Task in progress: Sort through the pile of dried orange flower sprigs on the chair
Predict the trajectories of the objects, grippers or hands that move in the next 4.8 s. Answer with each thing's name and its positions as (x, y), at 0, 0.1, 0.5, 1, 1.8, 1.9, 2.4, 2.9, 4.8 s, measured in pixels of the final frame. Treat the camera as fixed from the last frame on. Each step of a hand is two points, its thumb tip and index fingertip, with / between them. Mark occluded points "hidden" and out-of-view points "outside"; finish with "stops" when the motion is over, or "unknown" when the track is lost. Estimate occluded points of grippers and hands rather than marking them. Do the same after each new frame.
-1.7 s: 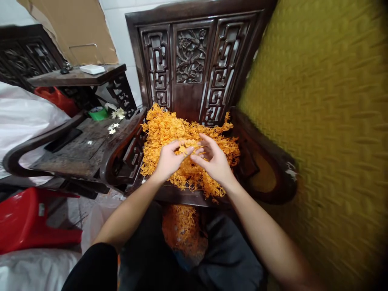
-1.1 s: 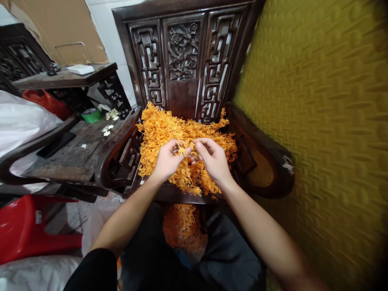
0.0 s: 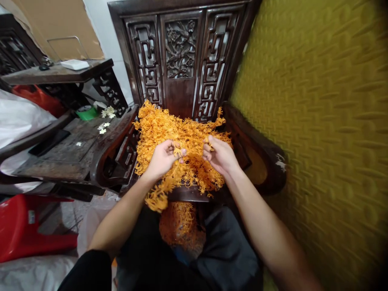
orange flower sprig: (177, 162) (185, 165) (181, 166) (180, 164) (180, 162) (180, 162) (181, 157) (179, 157) (182, 161)
left hand: (190, 154)/(178, 151) (191, 154)/(181, 151) (188, 156)/(181, 153) (177, 158)/(180, 152) (183, 148)/(180, 151) (184, 148)/(181, 150) (181, 148)/(179, 150) (178, 136)/(175, 140) (182, 147)/(176, 154)
right hand: (209, 134)/(208, 141) (199, 143)/(200, 148) (196, 143)/(204, 153) (180, 152)/(179, 145) (181, 150)/(183, 145) (183, 147)/(182, 148) (184, 144)/(182, 156) (182, 145)/(187, 158) (190, 148)/(194, 153)

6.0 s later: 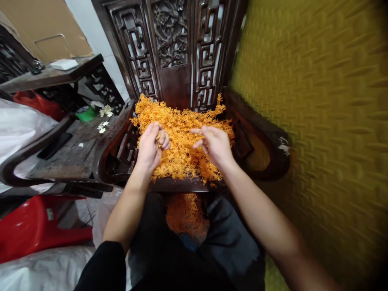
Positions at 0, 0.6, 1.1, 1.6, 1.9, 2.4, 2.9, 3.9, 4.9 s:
orange flower sprig: (176, 147) (167, 168) (197, 174) (183, 154) (180, 154) (173, 165) (182, 157) (192, 152) (183, 154)
left hand: (160, 123)/(162, 132) (145, 121)/(156, 132) (187, 163)/(197, 154) (168, 143)/(174, 142) (174, 151)/(176, 147) (160, 131)/(168, 141) (181, 146)/(180, 164) (169, 143)/(174, 153) (182, 147)/(182, 155)
right hand: (204, 125)/(203, 134) (164, 170)/(165, 171) (188, 153)/(190, 155) (182, 147)/(187, 154) (184, 145)/(184, 152) (176, 164)/(182, 171) (180, 142)/(181, 138) (217, 115)/(220, 129) (182, 139)/(185, 147)

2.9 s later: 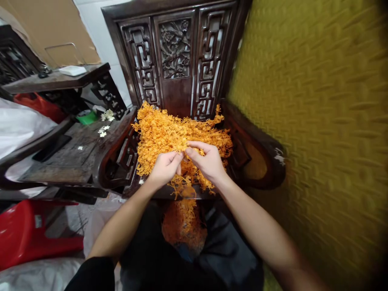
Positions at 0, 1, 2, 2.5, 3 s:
orange flower sprig: (185, 163) (195, 158) (186, 160) (196, 155) (187, 161)
left hand: (184, 152)/(183, 170) (174, 149)/(177, 158) (185, 153)/(185, 161) (186, 160)/(187, 170) (179, 146)/(183, 151)
right hand: (184, 149)/(184, 144) (219, 124)/(221, 137) (186, 146)/(188, 153) (215, 129)/(217, 135) (204, 144)/(197, 137)

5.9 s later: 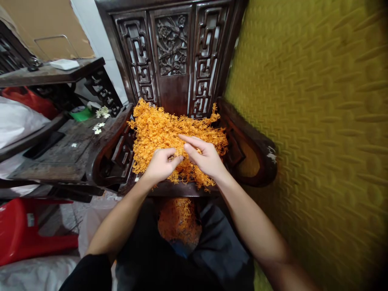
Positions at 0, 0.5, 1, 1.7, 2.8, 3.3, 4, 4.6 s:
orange flower sprig: (181, 157) (171, 153) (165, 173) (183, 174) (170, 164) (164, 166) (177, 163) (170, 157)
left hand: (183, 157)/(172, 164) (155, 130)/(157, 136) (136, 111)/(151, 117) (178, 168)/(179, 162) (176, 148)/(172, 148) (170, 145)/(169, 141) (172, 159)/(183, 153) (156, 141)/(164, 135)
right hand: (182, 148)/(177, 143) (197, 137)/(192, 137) (154, 180)/(156, 178) (176, 174)/(179, 181) (188, 150)/(180, 144) (170, 157)/(168, 157) (180, 149)/(184, 157) (185, 149)/(190, 151)

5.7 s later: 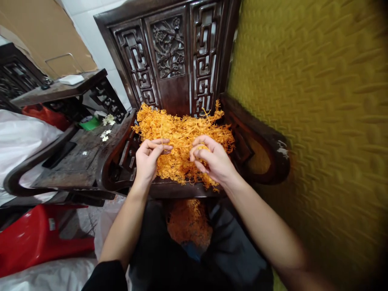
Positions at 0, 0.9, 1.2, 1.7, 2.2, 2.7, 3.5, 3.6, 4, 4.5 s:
orange flower sprig: (181, 155) (181, 154) (181, 160) (178, 161) (188, 158) (194, 162) (189, 171) (188, 166) (173, 163) (184, 162)
left hand: (164, 145)/(159, 150) (154, 145)/(147, 144) (174, 153)/(169, 151) (167, 154)/(162, 155) (178, 156)/(174, 154) (182, 166)/(169, 156) (183, 171)/(170, 165) (181, 165)/(170, 160) (164, 147)/(158, 132) (155, 150)/(165, 150)
right hand: (195, 153)/(195, 147) (205, 135)/(207, 142) (186, 150)/(185, 140) (193, 144)/(196, 150) (199, 138)/(198, 139) (215, 133)/(219, 133) (195, 150)/(199, 148) (194, 149)/(194, 145) (192, 150)/(189, 150) (198, 153)/(187, 149)

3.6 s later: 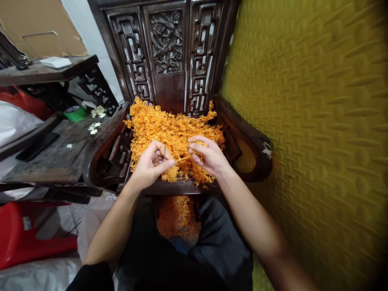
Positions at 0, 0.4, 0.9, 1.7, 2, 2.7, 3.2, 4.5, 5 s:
orange flower sprig: (181, 162) (167, 158) (179, 157) (176, 156) (178, 158) (172, 152) (176, 158) stops
left hand: (175, 161)/(164, 155) (159, 142)/(152, 126) (150, 144)/(159, 145) (178, 155)/(174, 146) (170, 153)/(177, 149) (179, 146)/(176, 154) (170, 144)/(171, 145) (178, 156)/(174, 158) (180, 159)/(180, 161)
right hand: (188, 145)/(188, 142) (187, 146)/(183, 146) (192, 149)/(182, 145) (182, 151)/(179, 147) (180, 155)/(177, 147) (176, 156)/(175, 161) (193, 143)/(186, 135) (192, 144)/(188, 138) (175, 153)/(181, 157)

